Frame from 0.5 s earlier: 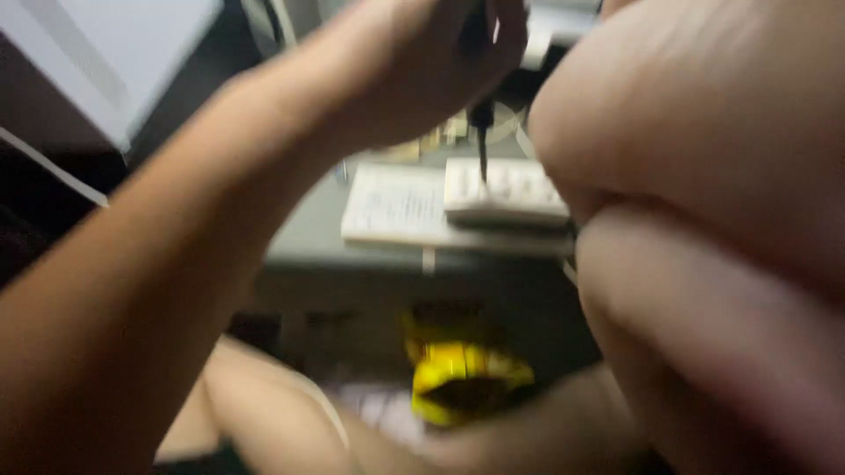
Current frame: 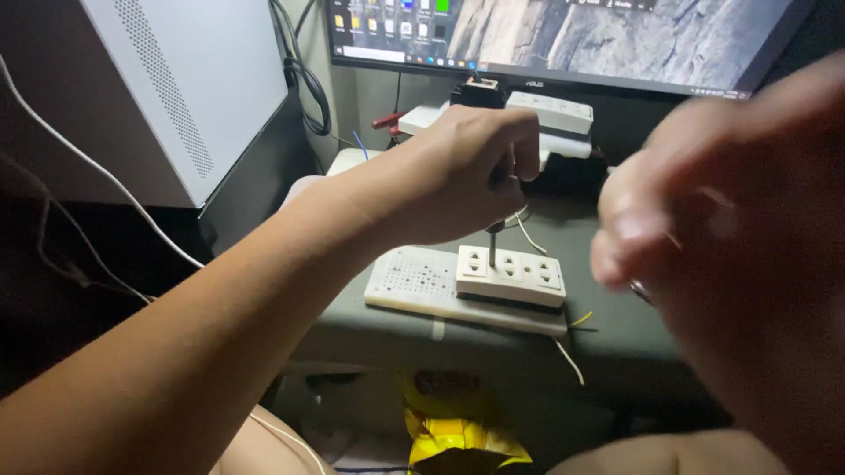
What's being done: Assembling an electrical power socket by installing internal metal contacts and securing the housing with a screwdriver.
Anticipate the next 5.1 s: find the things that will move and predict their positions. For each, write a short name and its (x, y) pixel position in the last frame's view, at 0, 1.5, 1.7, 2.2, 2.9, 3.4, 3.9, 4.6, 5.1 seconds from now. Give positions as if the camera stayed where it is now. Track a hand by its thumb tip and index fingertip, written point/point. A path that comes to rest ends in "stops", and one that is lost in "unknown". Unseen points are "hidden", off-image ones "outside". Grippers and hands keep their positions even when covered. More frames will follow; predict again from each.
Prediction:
black-handled screwdriver: (496, 205) (498, 198) (498, 198) (493, 193) (496, 189) (515, 189) (505, 190) (498, 170) (421, 177)
white three-outlet socket cover: (510, 274) (504, 271) (505, 270) (506, 269) (505, 267) (505, 269) (505, 269) (509, 264) (533, 220)
left hand: (507, 194)/(522, 176) (537, 171)/(534, 159) (515, 175)/(543, 161) (527, 162)/(518, 149) (525, 175)/(522, 133) (530, 180)/(543, 127) (520, 170)/(532, 118) (509, 160)/(509, 97) (447, 183)/(446, 181)
right hand: (719, 206)/(668, 178) (475, 293)/(493, 256) (477, 293)/(493, 256) (475, 292)/(494, 256) (475, 290)/(494, 256) (477, 290)/(489, 255) (478, 292)/(493, 253) (480, 288)/(494, 247) (514, 245)/(527, 209)

